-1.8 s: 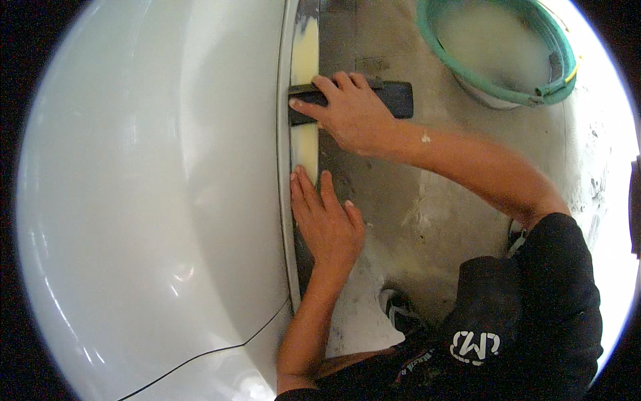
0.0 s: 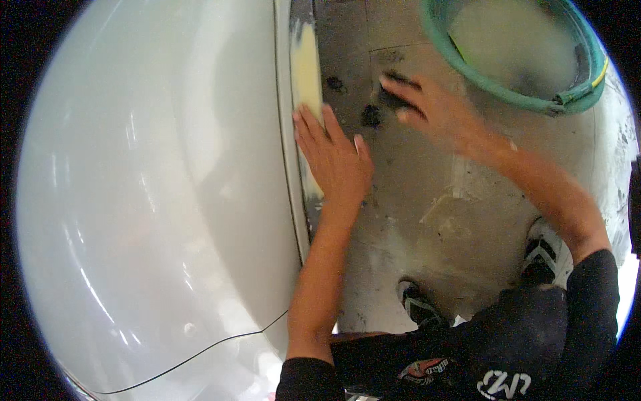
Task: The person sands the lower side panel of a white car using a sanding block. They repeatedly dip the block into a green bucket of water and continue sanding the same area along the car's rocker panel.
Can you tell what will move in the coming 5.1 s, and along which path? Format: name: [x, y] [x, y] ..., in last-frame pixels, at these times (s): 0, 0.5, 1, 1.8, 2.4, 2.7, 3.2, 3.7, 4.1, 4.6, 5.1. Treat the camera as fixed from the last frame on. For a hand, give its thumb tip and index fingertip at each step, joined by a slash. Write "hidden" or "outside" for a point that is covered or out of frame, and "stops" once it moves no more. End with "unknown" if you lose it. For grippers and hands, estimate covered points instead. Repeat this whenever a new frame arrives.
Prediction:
black sanding block: [397, 92] [482, 156] [489, 172] [481, 181] [470, 193] [471, 189] [470, 178] hidden outside [531, 2] outside
left hand: [357, 134]/[323, 104] [488, 31]/[477, 27] [332, 101]/[301, 89] [348, 44]/[310, 17] [358, 199]/[317, 175] [339, 171]/[319, 139] [326, 103]/[323, 80] [404, 120]/[396, 87] [524, 74]/[510, 48] [516, 60]/[501, 50] [491, 54]/[479, 44]
right hand: [406, 116]/[388, 86] [483, 177]/[472, 145] [496, 194]/[482, 161] [485, 205]/[472, 170] [479, 214]/[462, 184] [477, 209]/[462, 180] [476, 197]/[461, 166] unknown

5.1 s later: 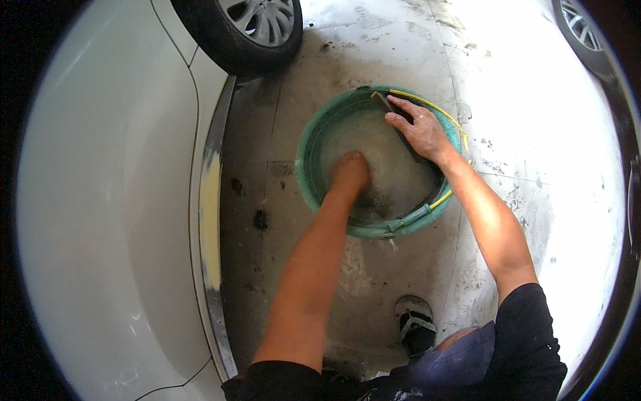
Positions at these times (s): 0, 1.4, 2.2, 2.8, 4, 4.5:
dark sandpaper sheet with brown backing: hidden [385, 191] [390, 181] [381, 162] [351, 123] [326, 186]
left hand: [365, 174]/[358, 164] [368, 174]/[367, 177] [372, 173]/[367, 159] [355, 175]/[344, 148] [309, 126]/[319, 136] [259, 177]/[262, 168]
right hand: [386, 116]/[391, 98] [388, 112]/[389, 97] [389, 112]/[392, 98] [388, 114]/[390, 99] [419, 87]/[396, 94] [412, 91]/[396, 94]

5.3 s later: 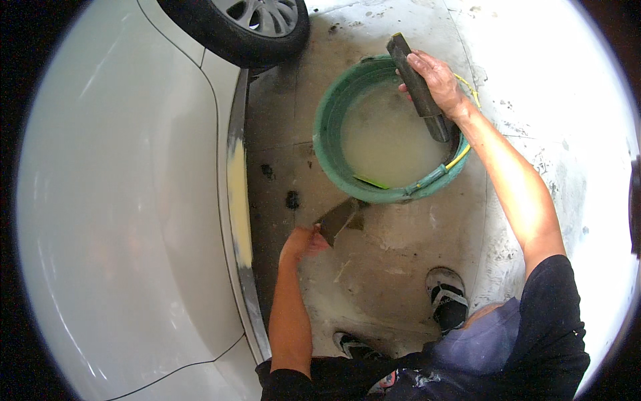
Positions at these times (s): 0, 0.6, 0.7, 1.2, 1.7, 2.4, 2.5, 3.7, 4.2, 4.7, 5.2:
black sanding block: [420, 89] [419, 87] [420, 87] [422, 85] [421, 86] [414, 88] [422, 89] [425, 94] [415, 118] [430, 136] [402, 96]
dark sandpaper sheet with brown backing: [339, 219] [356, 220] stops
folded dark sandpaper sheet: hidden hidden hidden [380, 139] [378, 134] hidden hidden [386, 112] [353, 130] [329, 139] [300, 159]
left hand: [313, 224]/[314, 234] [412, 157]/[405, 141] [404, 162]/[399, 148] [377, 132]/[371, 127] [355, 122]/[364, 120] [390, 138]/[384, 137] [394, 134]/[388, 135] [361, 126]/[342, 112] [335, 130]/[323, 117] [294, 148]/[300, 141] [272, 171]/[281, 162]
right hand: [411, 56]/[401, 61] [409, 57]/[399, 49] [411, 58]/[400, 50] [413, 54]/[402, 50] [412, 55]/[402, 50] [406, 61]/[401, 52] [411, 62]/[406, 53] [409, 70]/[407, 57] [392, 111]/[399, 92] [406, 138]/[412, 127] [405, 84]/[407, 82]

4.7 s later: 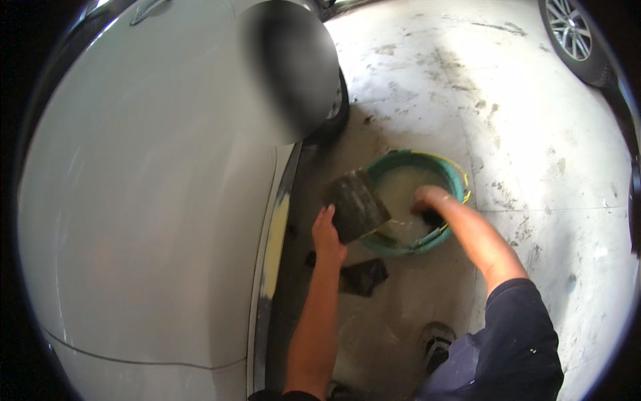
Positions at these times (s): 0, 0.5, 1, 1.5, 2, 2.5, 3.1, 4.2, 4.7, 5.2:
black sanding block: [433, 214] [413, 180] [379, 203] [381, 196] [387, 212] [385, 207] [380, 212] [405, 206] [369, 198] [340, 216]
folded dark sandpaper sheet: [357, 206] [332, 217] [377, 211] [365, 223] [360, 223] [358, 224] [356, 230] [392, 216] [357, 199] [330, 209]
left hand: [331, 207]/[334, 204] [310, 221]/[316, 217] [362, 205]/[350, 200] [364, 206]/[363, 213] [342, 212]/[349, 213] [338, 212]/[344, 223] [331, 215]/[337, 236] [385, 209]/[381, 211] [340, 186]/[361, 183] [299, 218]/[332, 200]
right hand: [414, 214]/[419, 206] [416, 170]/[418, 169] [381, 218]/[375, 210] [380, 216]/[381, 198] [381, 210]/[381, 207] [379, 216]/[389, 215] [377, 220]/[391, 222] [414, 202]/[408, 191] [380, 208]/[368, 179] [346, 238]/[333, 213]

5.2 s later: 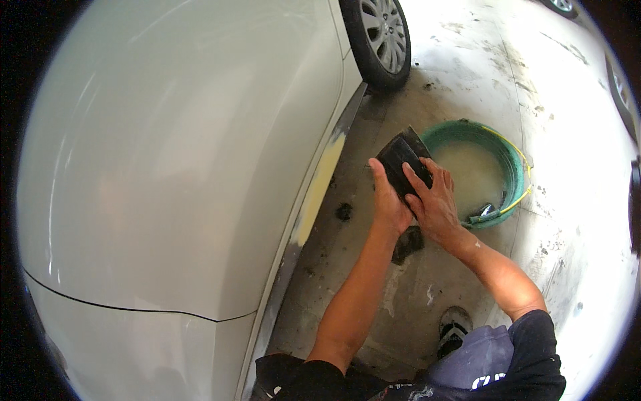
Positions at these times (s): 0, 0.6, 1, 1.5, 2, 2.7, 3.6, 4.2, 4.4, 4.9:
black sanding block: [411, 170] [410, 199] [471, 176] [362, 187] [353, 185] [343, 185] [352, 174] [361, 164] [362, 165] [357, 161]
folded dark sandpaper sheet: [403, 160] [398, 181] [466, 170] [361, 180] [354, 177] [344, 178] [352, 166] [361, 156] [363, 158] [358, 153]
left hand: [367, 161]/[406, 152] [394, 183]/[389, 165] [348, 223]/[335, 197] [334, 246]/[326, 224] [334, 267]/[328, 245] [332, 266]/[322, 246] [341, 261]/[335, 240] stops
right hand: [410, 196]/[406, 165] [405, 204]/[398, 165] [452, 159]/[451, 143] [348, 169]/[359, 146] [342, 165]/[356, 148] [335, 166]/[348, 150] [342, 155]/[352, 140] [350, 144]/[359, 130] [352, 143]/[361, 129] [349, 138]/[360, 125]

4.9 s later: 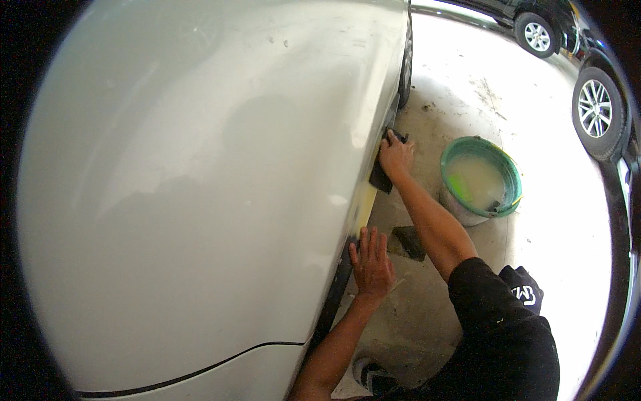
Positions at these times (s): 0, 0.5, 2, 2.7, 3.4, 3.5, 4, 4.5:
black sanding block: [387, 163] [389, 165] [371, 209] [385, 186] [384, 172] [385, 174] [384, 169] [382, 168]
folded dark sandpaper sheet: [389, 156] [391, 158] [373, 202] [387, 178] [386, 166] [387, 167] [385, 162] [385, 161]
left hand: [386, 257]/[381, 236] [391, 269]/[391, 247] [371, 286]/[373, 277] [380, 286]/[382, 277] stops
right hand: [384, 141]/[391, 131] [387, 143]/[393, 133] [363, 191]/[373, 177] [379, 167]/[387, 153] [380, 154]/[388, 142] [381, 153]/[389, 141] [379, 148]/[385, 138] [384, 144]/[389, 133]

